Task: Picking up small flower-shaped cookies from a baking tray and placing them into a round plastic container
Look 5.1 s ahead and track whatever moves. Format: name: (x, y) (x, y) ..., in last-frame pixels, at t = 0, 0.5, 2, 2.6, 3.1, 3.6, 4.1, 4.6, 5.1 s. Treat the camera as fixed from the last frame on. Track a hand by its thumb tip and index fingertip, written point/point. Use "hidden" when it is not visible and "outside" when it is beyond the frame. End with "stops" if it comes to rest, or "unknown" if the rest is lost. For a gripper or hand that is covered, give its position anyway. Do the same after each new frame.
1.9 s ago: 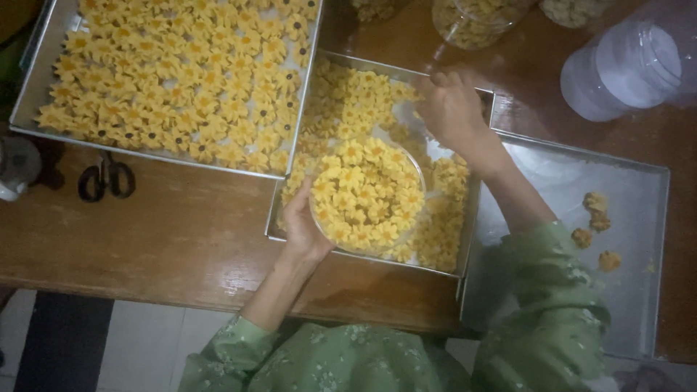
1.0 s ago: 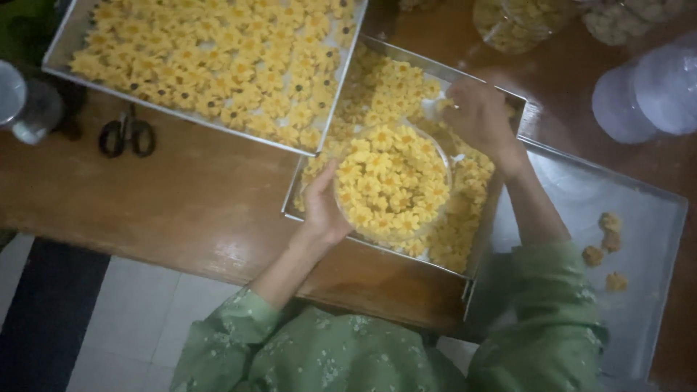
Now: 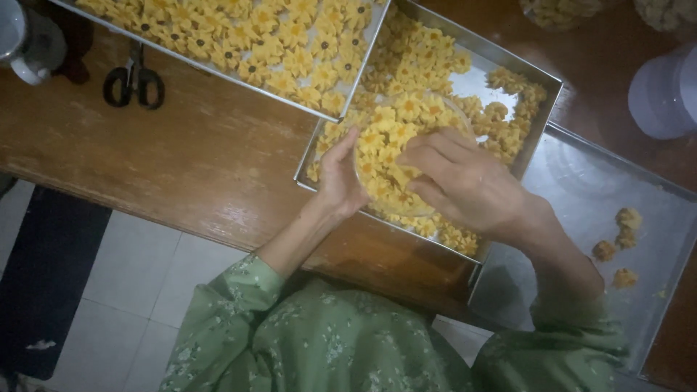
yellow flower-shaped cookie: hidden hidden (460, 65) (441, 140) (426, 144) (404, 160) (420, 156) (417, 162) hidden
left hand: (358, 127)/(389, 120) (359, 124)/(388, 116) (362, 124)/(388, 111) (362, 125)/(386, 117) (355, 124)/(386, 121) (359, 125)/(388, 117) (364, 125)/(391, 115) (364, 122)/(396, 115) (361, 120)/(369, 106)
right hand: (410, 184)/(399, 163) (402, 188)/(391, 173) (466, 70)/(466, 55) (449, 145)/(450, 152) (424, 146)/(428, 134) (419, 172)/(405, 167) (428, 159)/(421, 155) (423, 168)/(423, 152) (558, 63)/(544, 50)

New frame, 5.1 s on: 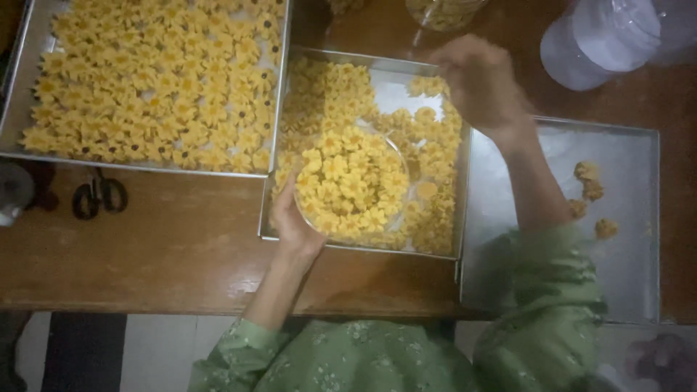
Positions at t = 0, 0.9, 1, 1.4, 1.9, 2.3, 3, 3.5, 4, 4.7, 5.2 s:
yellow flower-shaped cookie: hidden (385, 165) (373, 181) (365, 183) (358, 191) hidden hidden hidden hidden hidden hidden
yellow flower-shaped cookie: hidden hidden hidden hidden hidden hidden hidden hidden hidden (384, 112) (350, 189)
left hand: (292, 173)/(303, 155) (294, 173)/(316, 154) (295, 173)/(316, 153) (284, 169)/(316, 155) (290, 170)/(326, 156) (295, 175)/(320, 156) (288, 181)/(312, 157) (289, 179)/(314, 157) (288, 180)/(309, 161) stops
right hand: (451, 69)/(434, 63) (392, 171)/(392, 165) (374, 189)/(372, 171) (363, 193)/(372, 173) (355, 199)/(366, 179) (420, 115)/(428, 130) (393, 80)/(389, 93) (397, 90)/(392, 91) (396, 98)/(379, 86) (397, 99)/(394, 91) (362, 190)/(360, 183)

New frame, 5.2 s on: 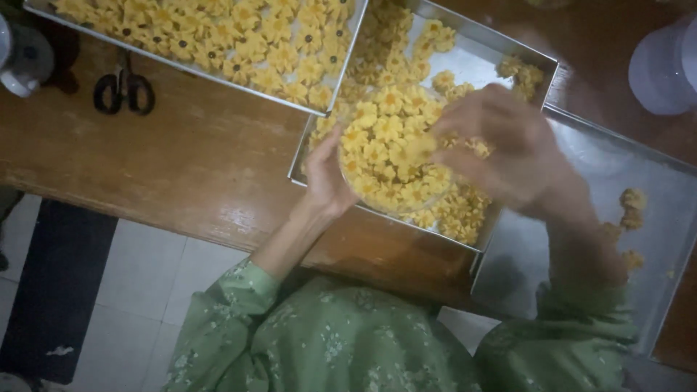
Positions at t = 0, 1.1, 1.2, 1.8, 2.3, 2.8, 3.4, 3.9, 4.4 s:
round clear plastic container of cookies: (397, 149) (397, 153) (396, 153) (399, 154) (398, 152) (398, 148) (394, 163) (377, 173) (381, 167)
yellow flower-shaped cookie: (420, 148) (410, 174) (408, 174) (402, 154) (400, 152) hidden hidden hidden hidden
left hand: (341, 124)/(365, 109) (340, 125)/(372, 113) (338, 127)/(371, 113) (342, 126)/(376, 113) (339, 123)/(373, 111) (346, 127)/(370, 113) (346, 140)/(376, 118) (323, 148)/(353, 135) (325, 142)/(361, 128)
right hand: (434, 153)/(433, 144) (423, 164)/(431, 172) (414, 172)/(426, 174) (404, 154)/(417, 146) (407, 154)/(412, 140) (453, 145)/(452, 149) (512, 109)/(505, 96) (466, 101)/(467, 83) (448, 75)/(451, 67)

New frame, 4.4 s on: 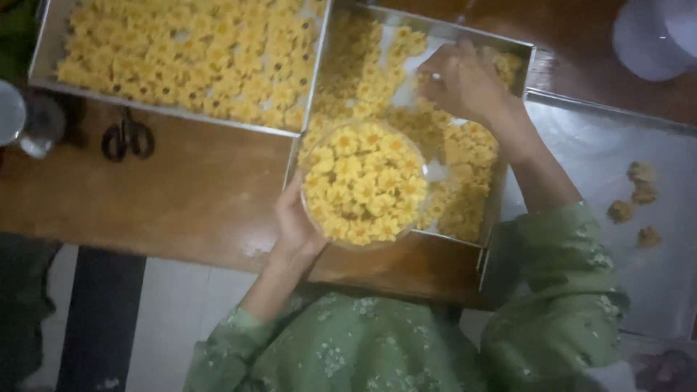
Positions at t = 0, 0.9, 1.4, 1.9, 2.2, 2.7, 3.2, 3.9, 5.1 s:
round clear plastic container of cookies: (364, 183) (384, 172) (383, 174) (413, 170) (470, 183) (556, 196) (589, 201) (599, 204) (575, 207)
yellow flower-shaped cookie: (423, 83) (366, 202) (358, 203) hidden hidden hidden hidden hidden hidden
left hand: (304, 167)/(341, 147) (323, 160)/(349, 143) (321, 160)/(348, 144) (344, 143)/(376, 133) (407, 147)/(435, 141) (503, 183)/(504, 147) (539, 198)/(557, 157) (548, 214)/(569, 153) (542, 186)/(563, 173)
right hand: (424, 82)/(427, 74) (374, 205)/(372, 196) (374, 176)/(358, 198) (479, 163)/(468, 120) (573, 177)/(535, 141) (675, 177)/(602, 141) (693, 180)/(642, 158) outside/(638, 161) (643, 189)/(644, 174)

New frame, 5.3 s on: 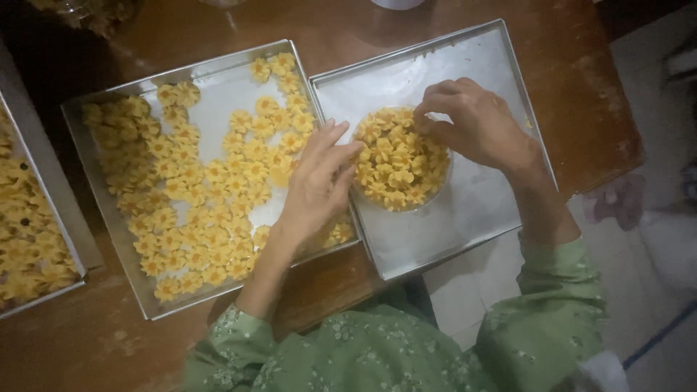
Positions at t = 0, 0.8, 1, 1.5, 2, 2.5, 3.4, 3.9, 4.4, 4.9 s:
yellow flower-shaped cookie: hidden (427, 124) (426, 123) (364, 104) (261, 116) (248, 119) (428, 122) (434, 132) hidden hidden
left hand: (355, 167)/(360, 146) (360, 170)/(365, 151) (359, 170)/(365, 151) (368, 194)/(373, 184) (344, 222)/(354, 208) (328, 226)/(346, 211) (337, 203)/(349, 187) (356, 190)/(370, 166) (390, 139)/(418, 119) (382, 142)/(419, 115)
right hand: (428, 128)/(419, 119) (432, 126)/(427, 119) (434, 123)/(427, 118) (374, 100)/(368, 97) (270, 105)/(255, 110) (257, 124)/(248, 112) (439, 127)/(432, 121) (442, 139)/(442, 129) (445, 144)/(450, 143) (447, 144)/(447, 145)

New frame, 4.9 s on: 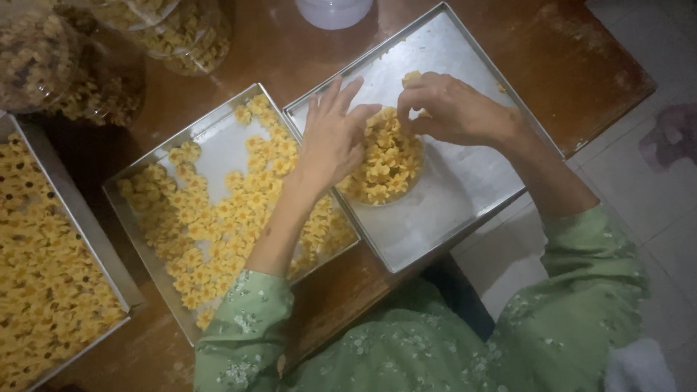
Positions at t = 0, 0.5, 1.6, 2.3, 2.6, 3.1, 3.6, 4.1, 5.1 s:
left hand: (351, 142)/(378, 109) (324, 154)/(331, 124) (328, 210)/(317, 185) (331, 219)/(329, 194) (330, 219)/(327, 193) (332, 220)/(329, 195) (331, 218)/(333, 197) stops
right hand: (414, 127)/(411, 127) (396, 121)/(386, 115) (397, 191)/(402, 182) (390, 190)/(390, 182) (378, 172)/(379, 171) (397, 168)/(393, 168) (404, 178)/(399, 182) (397, 187)/(396, 179) (394, 189)/(382, 170)

